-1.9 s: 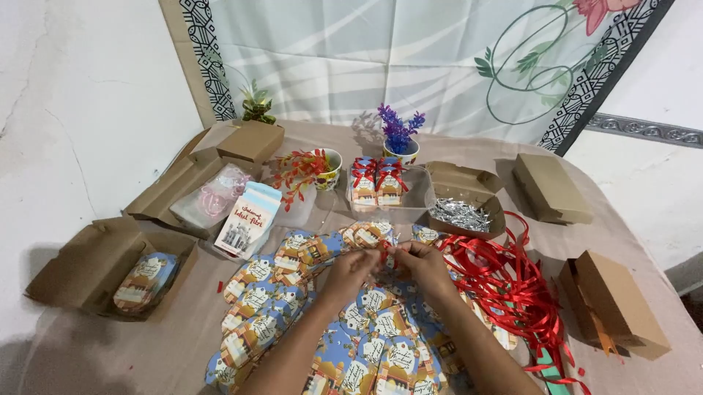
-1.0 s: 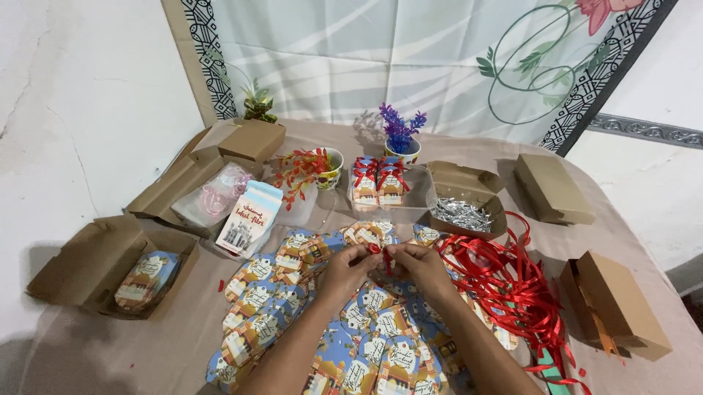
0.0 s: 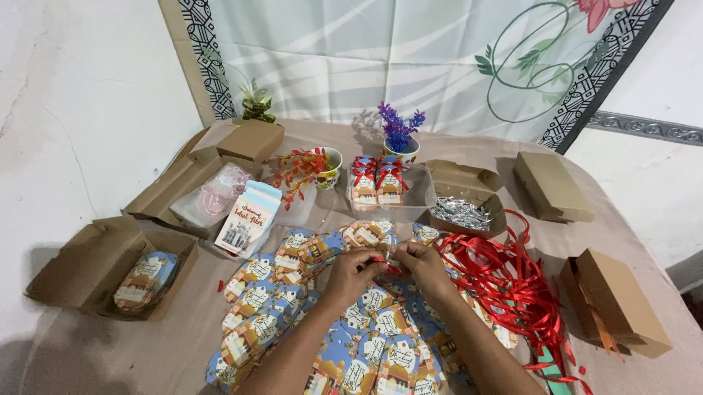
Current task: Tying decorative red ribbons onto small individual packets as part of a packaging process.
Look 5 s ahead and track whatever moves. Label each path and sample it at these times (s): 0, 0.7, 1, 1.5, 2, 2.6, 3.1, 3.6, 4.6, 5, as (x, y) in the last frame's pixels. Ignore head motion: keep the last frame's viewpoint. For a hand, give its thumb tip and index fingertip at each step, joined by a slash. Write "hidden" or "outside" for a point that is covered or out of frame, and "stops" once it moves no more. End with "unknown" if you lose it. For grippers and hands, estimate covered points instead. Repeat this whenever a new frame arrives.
red ribbon bow: (384, 262) (387, 265) (387, 263) (387, 264) (387, 263) (384, 259) (379, 248) (385, 248) (413, 231) (414, 231)
left hand: (384, 257)/(384, 253) (389, 260)/(390, 259) (388, 263)/(388, 261) (385, 259)/(386, 257) (384, 259)/(386, 257) (383, 256)/(383, 254) (380, 250)/(377, 251) (382, 251)/(379, 251) (373, 321)/(374, 267) (355, 275)/(357, 250)
right hand: (392, 248)/(392, 259) (386, 249)/(387, 260) (384, 246)/(384, 254) (388, 244)/(383, 259) (397, 234)/(384, 257) (396, 235)/(384, 256) (382, 250)/(387, 257) (384, 251)/(388, 253) (415, 231)/(416, 237) (416, 232)/(416, 238)

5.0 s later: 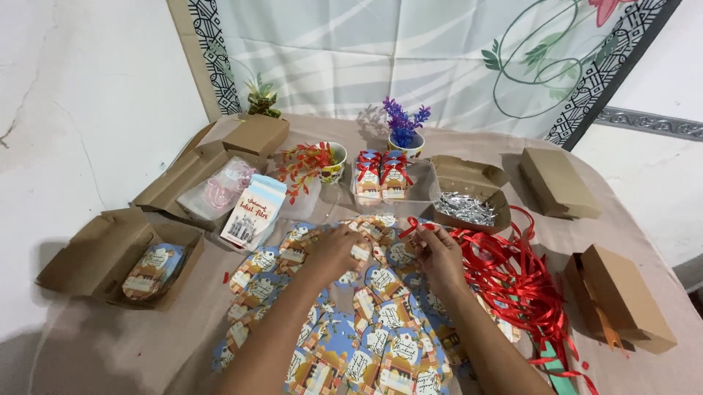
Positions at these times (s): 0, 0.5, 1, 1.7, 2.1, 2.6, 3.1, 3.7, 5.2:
red ribbon bow: (418, 226) (419, 225) (420, 226) (421, 225) (419, 225) (417, 226) (415, 227) (415, 227) (383, 248)
small blue and brown printed packet: hidden hidden (361, 285) (358, 287) (356, 288) (351, 275) (335, 339) (356, 275) (380, 252)
left hand: (359, 270)/(361, 245) (400, 364)/(417, 296) (360, 287)/(363, 260) (354, 283)/(358, 259) (352, 278)/(359, 260) (348, 245)/(355, 239) (355, 314)/(357, 310) (357, 250)/(362, 247) (375, 237)/(378, 226)
right hand: (420, 227)/(420, 233) (422, 227)/(423, 237) (422, 226)/(423, 233) (421, 225)/(423, 232) (421, 226)/(423, 231) (415, 227)/(417, 236) (416, 228)/(418, 237) (416, 229)/(419, 236) (387, 247)/(387, 243)

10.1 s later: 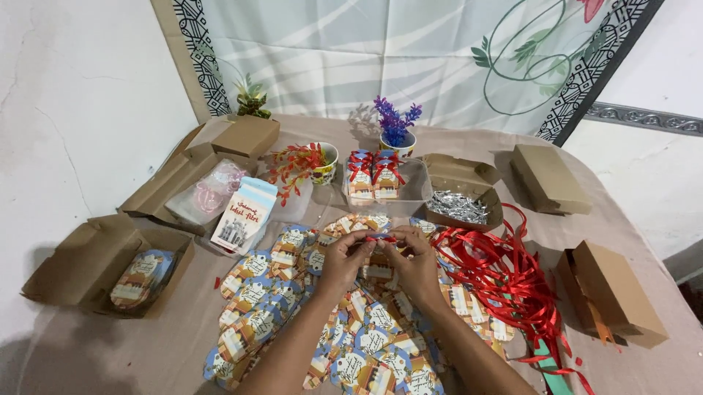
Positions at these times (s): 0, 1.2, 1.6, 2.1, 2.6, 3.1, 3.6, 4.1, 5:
red ribbon bow: (380, 239) (378, 241) (381, 237) (386, 238) (386, 240) (376, 234) (394, 211) (379, 157) (362, 168)
small blue and brown printed packet: (380, 256) (378, 258) (380, 255) (384, 254) (384, 257) (375, 249) (387, 228) (372, 173) (361, 182)
left hand: (372, 240)/(377, 233) (374, 243)/(374, 244) (380, 248)/(374, 241) (388, 250)/(381, 251) (380, 248)/(375, 270) (369, 243)/(370, 262) (384, 257)/(379, 250) (386, 263)/(380, 252) (382, 264)/(385, 259)
right hand: (379, 241)/(382, 236) (380, 247)/(384, 245) (383, 239)/(388, 239) (383, 240)/(384, 239) (383, 242)/(383, 240) (388, 235)/(384, 237) (409, 214)/(409, 218) (391, 159)/(392, 159) (383, 172)/(375, 169)

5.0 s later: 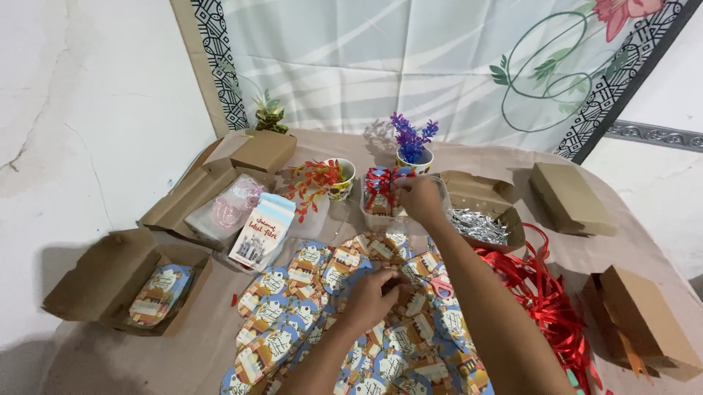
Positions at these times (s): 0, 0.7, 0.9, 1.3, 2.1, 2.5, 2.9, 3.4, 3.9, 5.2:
red satin ribbon strip: hidden hidden hidden hidden (504, 234) (533, 291) (536, 296) (436, 269) (413, 267) (394, 235)
left hand: (402, 287)/(405, 280) (404, 289)/(408, 284) (404, 289)/(408, 285) (403, 288)/(409, 283) (404, 289)/(408, 285) (408, 288)/(411, 287) (404, 289)/(409, 285) (398, 259)/(407, 255) (394, 274)/(398, 270) (385, 255)/(384, 253)
right hand: (402, 190)/(393, 188) (486, 258)/(485, 256) (482, 282)/(479, 282) (461, 291)/(463, 291) (522, 238)/(524, 236) (545, 288)/(552, 303) (546, 297)/(547, 304) (458, 267)/(455, 263) (434, 268)/(431, 265) (421, 256)/(424, 243)

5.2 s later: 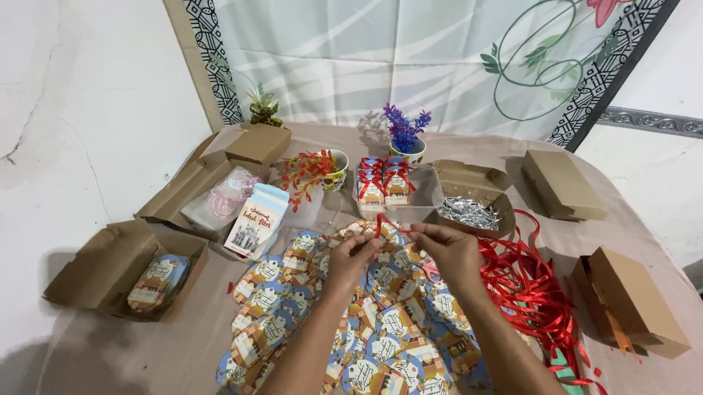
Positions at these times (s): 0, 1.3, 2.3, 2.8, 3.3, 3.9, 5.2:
red satin ribbon strip: (383, 221) (378, 234) (385, 244) (385, 245) (385, 252) (398, 264) (391, 259)
left hand: (375, 240)/(375, 239) (380, 245)/(381, 246) (385, 252)/(376, 236) (386, 258)/(387, 256) (382, 257)/(384, 259) (392, 272)/(393, 275) (386, 268)/(388, 274)
right hand: (409, 240)/(413, 228) (389, 253)/(387, 249) (390, 258)/(389, 257) (388, 259)/(387, 260) (391, 255)/(385, 256) (404, 250)/(401, 254) (394, 257)/(393, 250)

